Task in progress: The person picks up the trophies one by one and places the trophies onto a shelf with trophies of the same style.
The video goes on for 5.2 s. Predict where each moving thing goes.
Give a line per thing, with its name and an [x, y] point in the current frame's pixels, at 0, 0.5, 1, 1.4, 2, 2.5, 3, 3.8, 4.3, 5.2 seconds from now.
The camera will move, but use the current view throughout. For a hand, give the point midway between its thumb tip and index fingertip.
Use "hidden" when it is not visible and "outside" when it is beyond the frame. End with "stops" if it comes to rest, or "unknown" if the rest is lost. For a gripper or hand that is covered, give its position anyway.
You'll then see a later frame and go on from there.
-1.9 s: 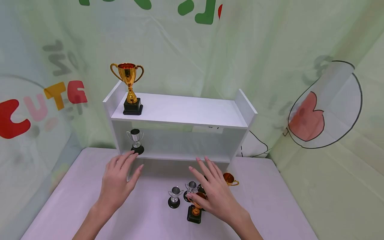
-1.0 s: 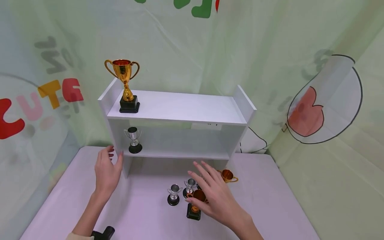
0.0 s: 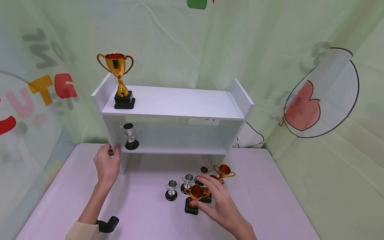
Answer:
gold trophy with black base: [194, 201] [194, 201] [194, 201] [194, 201] [194, 200] [195, 200] [196, 201] [197, 200] [197, 193] [192, 172]
right hand: [203, 190] [202, 192] [201, 192] [202, 191] [202, 192] [203, 192] [203, 194] [204, 193] [205, 188] [202, 162]

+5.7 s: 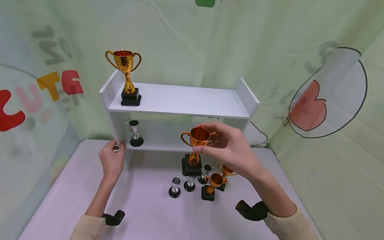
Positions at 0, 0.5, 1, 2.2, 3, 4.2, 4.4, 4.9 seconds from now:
gold trophy with black base: [196, 152] [191, 134] [181, 115] [167, 86] [162, 82] stops
right hand: [204, 140] [199, 120] [189, 99] [173, 68] [168, 64] [179, 77] [185, 80] [196, 85]

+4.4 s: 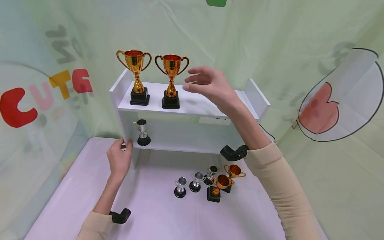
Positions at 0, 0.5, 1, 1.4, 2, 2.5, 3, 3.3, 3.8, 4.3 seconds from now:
right hand: [195, 80] [206, 85] [214, 94] [221, 107] [222, 135] [217, 155] [218, 166] [222, 169] [224, 175] [227, 176]

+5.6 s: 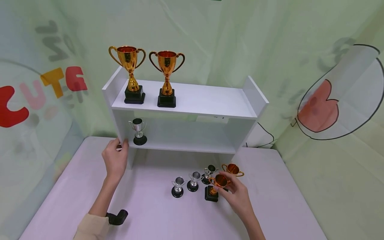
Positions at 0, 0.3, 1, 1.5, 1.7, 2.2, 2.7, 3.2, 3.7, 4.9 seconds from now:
gold trophy with black base: [215, 188] [216, 188] [219, 189] [221, 186] [222, 184] [219, 177] [217, 171] [216, 167] [217, 163] [217, 147]
right hand: [225, 179] [226, 180] [228, 180] [231, 176] [231, 174] [228, 168] [226, 162] [226, 158] [226, 154] [228, 136]

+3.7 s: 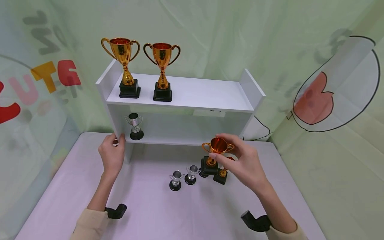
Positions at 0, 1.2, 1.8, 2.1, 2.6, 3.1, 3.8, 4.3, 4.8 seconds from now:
gold trophy with black base: [214, 157] [214, 141] [217, 127] [216, 121] [213, 110] [208, 89] [202, 75] [196, 74] [196, 74]
right hand: [223, 147] [225, 130] [228, 113] [226, 106] [223, 93] [217, 69] [209, 53] [205, 53] [204, 53]

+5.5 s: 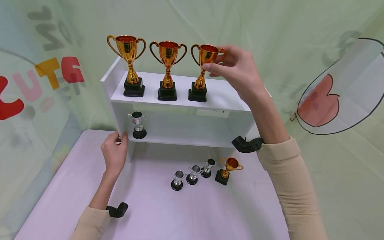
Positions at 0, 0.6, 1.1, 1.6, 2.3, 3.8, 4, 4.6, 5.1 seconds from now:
right hand: [215, 61] [221, 76] [226, 87] [229, 101] [233, 126] [236, 155] [236, 157] [237, 159] [237, 161]

